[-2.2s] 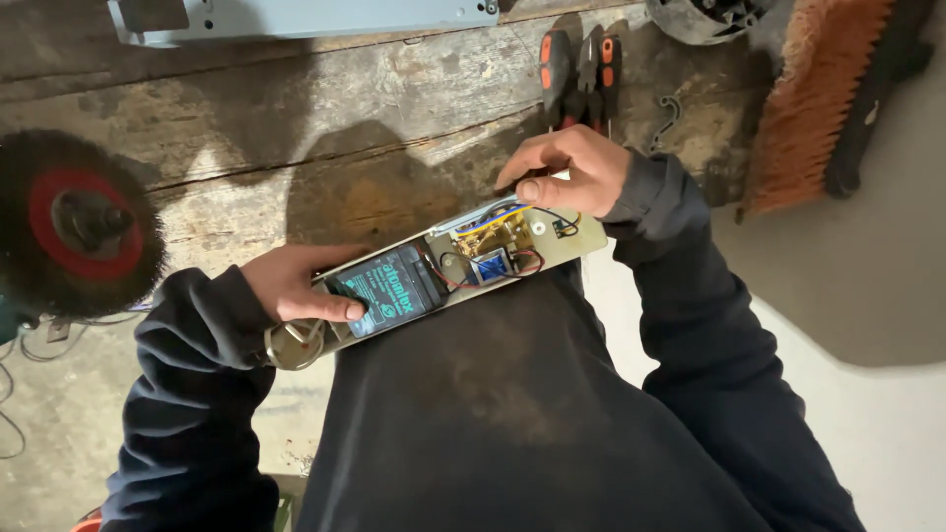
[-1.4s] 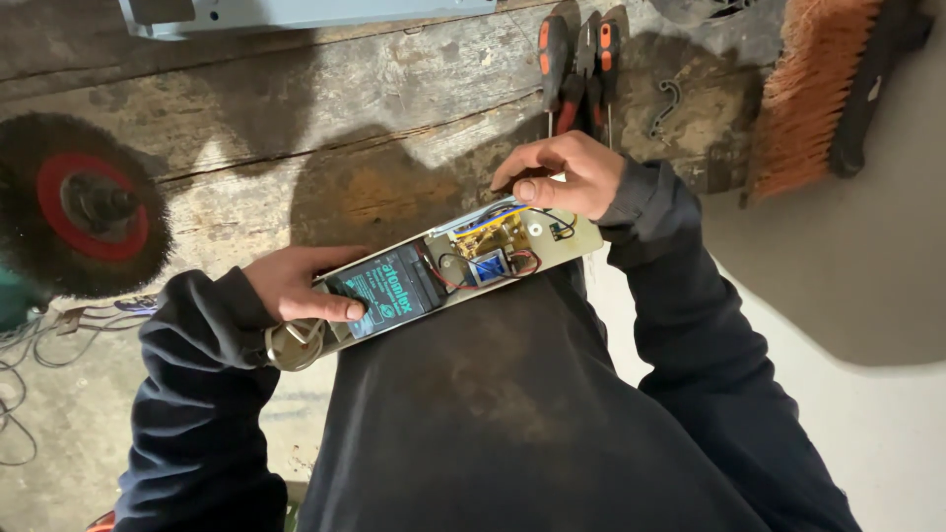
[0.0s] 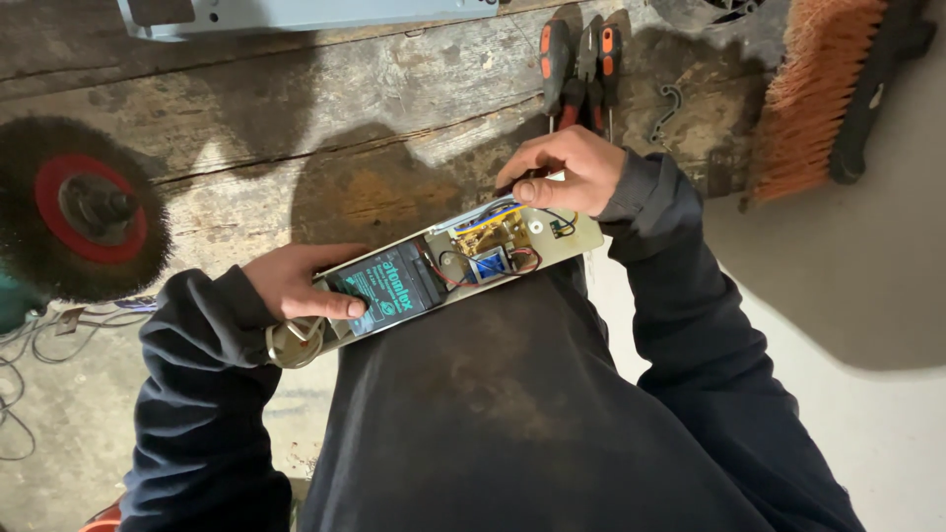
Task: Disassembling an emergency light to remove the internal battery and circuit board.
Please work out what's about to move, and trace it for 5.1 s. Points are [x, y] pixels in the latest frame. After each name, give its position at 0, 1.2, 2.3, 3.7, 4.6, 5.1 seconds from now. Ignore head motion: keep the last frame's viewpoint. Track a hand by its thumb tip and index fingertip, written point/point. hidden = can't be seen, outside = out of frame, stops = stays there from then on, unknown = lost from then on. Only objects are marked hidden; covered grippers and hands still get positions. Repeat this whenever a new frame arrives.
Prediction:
left hand: [358, 314]/[367, 249] [363, 314]/[369, 248] [363, 317]/[369, 251] [374, 326]/[370, 252] stops

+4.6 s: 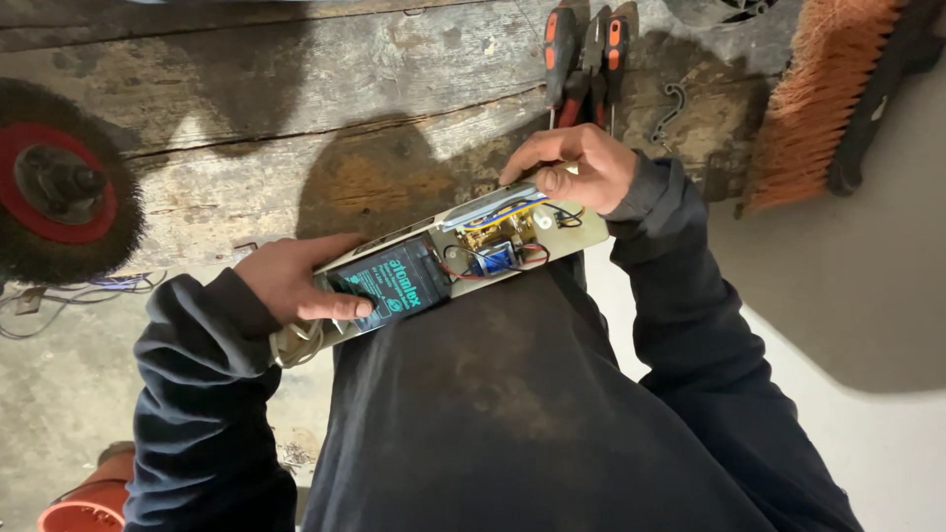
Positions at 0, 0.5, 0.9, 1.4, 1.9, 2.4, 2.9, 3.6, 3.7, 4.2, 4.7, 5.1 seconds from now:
right hand: [542, 189]/[510, 177] [541, 194]/[510, 182] [535, 196]/[508, 179] [526, 196]/[500, 177] [523, 199]/[503, 182] [527, 197]/[510, 184] [541, 191]/[515, 181] [529, 191]/[505, 179] [517, 187]/[503, 178] [528, 196]/[505, 178] stops

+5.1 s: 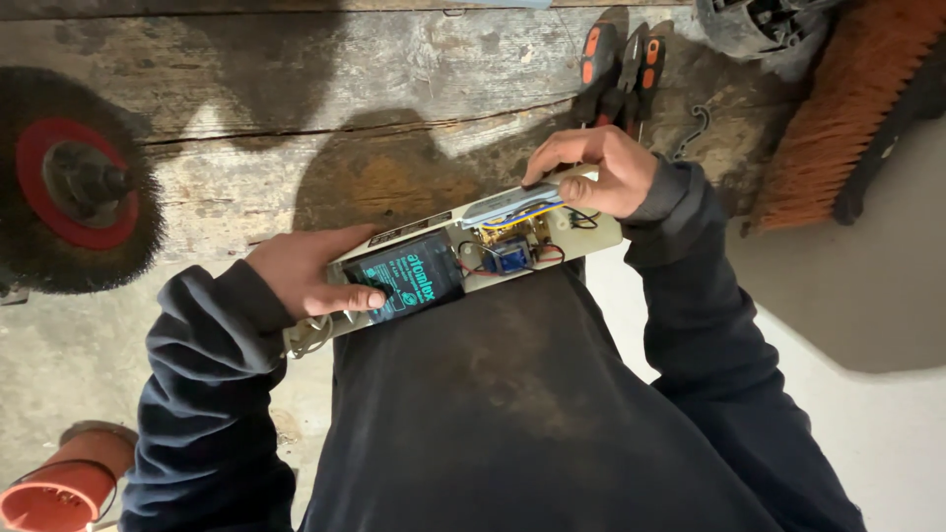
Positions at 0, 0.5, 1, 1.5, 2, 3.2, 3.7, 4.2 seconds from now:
cream plastic emergency light housing: [458, 259] [455, 260] [468, 246] [476, 228] [509, 237] [470, 264] [483, 262] [462, 266]
black battery with teal lettering: [404, 276] [402, 279] [405, 288] [405, 305] [425, 331] [400, 316] [397, 334] [384, 319]
left hand: [379, 307]/[372, 225] [380, 308]/[373, 225] [383, 325]/[375, 240] [396, 342]/[373, 246] [411, 373]/[377, 254] [371, 354]/[398, 275] [367, 376]/[372, 262] [364, 346]/[366, 247]
right hand: [561, 200]/[531, 178] [557, 201]/[532, 180] [644, 140]/[547, 120] [670, 171]/[604, 64] [711, 199]/[649, 76] [644, 211]/[607, 148] [649, 242]/[625, 126] [580, 292]/[598, 160]

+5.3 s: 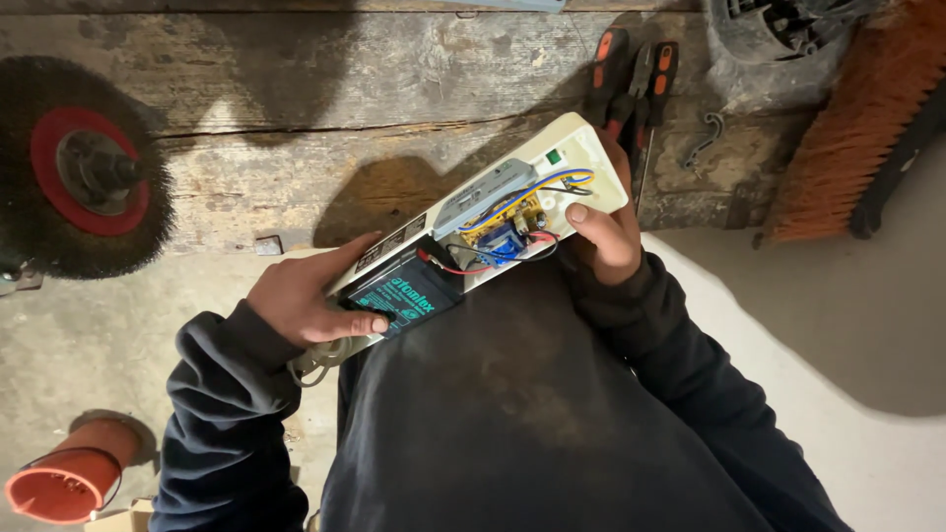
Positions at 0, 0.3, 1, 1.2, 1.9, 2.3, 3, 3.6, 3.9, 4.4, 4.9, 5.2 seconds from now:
cream plastic emergency light housing: [466, 248] [466, 245] [457, 225] [452, 198] [443, 202] [451, 191] [431, 191] [402, 207] [387, 207] [361, 213] stops
black battery with teal lettering: [402, 293] [404, 291] [406, 278] [404, 258] [401, 244] [404, 229] [383, 238] [383, 253] [382, 260] [410, 268] [639, 182] [691, 171]
left hand: [384, 333]/[369, 234] [383, 334]/[368, 232] [374, 330]/[373, 224] [376, 315]/[371, 223] [366, 300]/[368, 202] [368, 283]/[366, 189] [368, 299]/[319, 214] [355, 308]/[302, 234] [355, 324]/[308, 246] [399, 358]/[360, 327] [390, 353]/[392, 323] [402, 317]/[402, 286]
right hand: [577, 212]/[579, 127] [578, 209]/[583, 125] [573, 194]/[591, 118] [527, 193]/[581, 101] [524, 184]/[566, 115] [531, 185]/[596, 117] [426, 258]/[373, 184] [415, 272]/[374, 197] [422, 278]/[386, 189] [468, 259]/[470, 174] [581, 241]/[599, 169] [625, 231]/[668, 109]

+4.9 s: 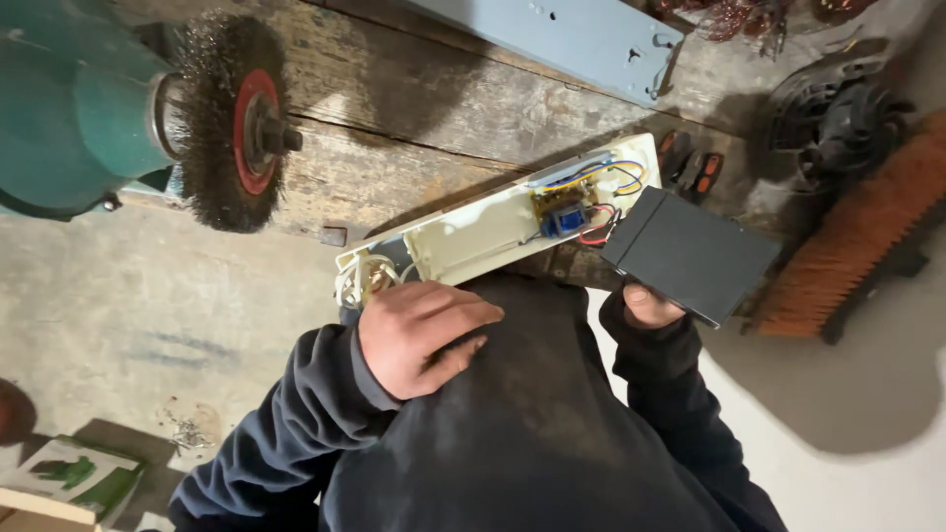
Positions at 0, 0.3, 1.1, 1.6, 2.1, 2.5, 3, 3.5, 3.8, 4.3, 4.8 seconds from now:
black battery with teal lettering: [690, 256] [732, 258] [712, 270] [666, 255] [739, 251] [775, 256] [748, 276] [748, 272] [750, 272] [753, 266] [750, 277]
left hand: [474, 343]/[492, 314] [472, 316]/[484, 287] [465, 306]/[469, 279] [464, 311]/[471, 279] [469, 315]/[474, 280] stops
right hand: [630, 290]/[659, 237] [674, 289]/[717, 210] [733, 238]/[688, 209] [619, 289]/[687, 200] [680, 284]/[765, 205] [795, 245]/[797, 206] [810, 276]/[776, 221] [799, 252]/[774, 224] [766, 307]/[778, 227] [727, 313]/[778, 213] [809, 259]/[780, 235]

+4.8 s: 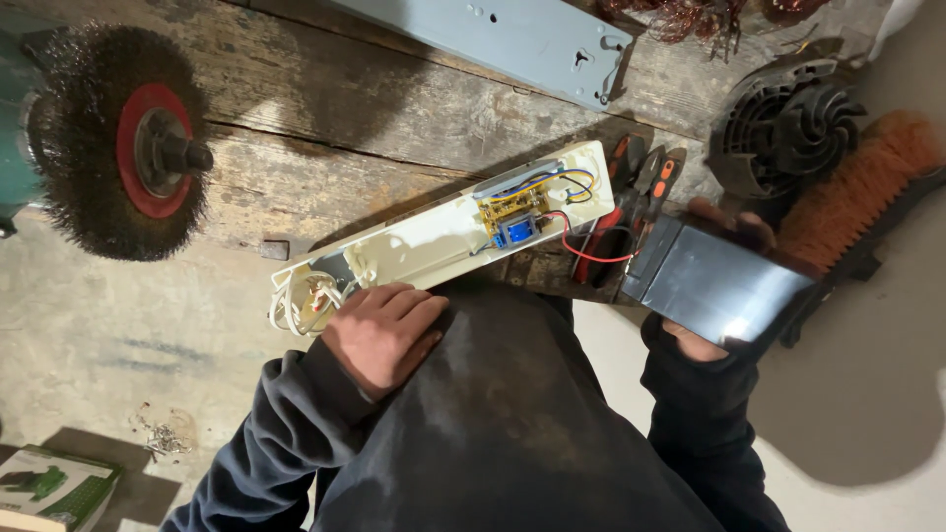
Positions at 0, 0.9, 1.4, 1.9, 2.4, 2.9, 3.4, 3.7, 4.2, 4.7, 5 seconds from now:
cream plastic emergency light housing: [443, 236] [443, 236] [443, 236] [443, 236] [465, 229] stops
black battery with teal lettering: [717, 282] [652, 313] [492, 317] [443, 324] [454, 320] [460, 310] [463, 309] [460, 310] [457, 311] stops
left hand: [435, 334]/[439, 299] [446, 339]/[452, 299] [484, 416]/[467, 262] [415, 362]/[441, 275] [427, 353]/[453, 277] [435, 350]/[465, 272] [431, 349]/[467, 271] [431, 348]/[463, 269] [430, 348]/[462, 270] [428, 352]/[462, 273] [426, 356]/[462, 276]
right hand: [775, 262]/[745, 238] [695, 267]/[661, 253] [527, 325]/[490, 301] [599, 245]/[599, 218] [575, 247]/[576, 201] [551, 234]/[562, 225] [552, 233]/[564, 226] [561, 238]/[570, 230] [559, 235]/[566, 229] [581, 246]/[595, 246] [592, 271]/[597, 262]

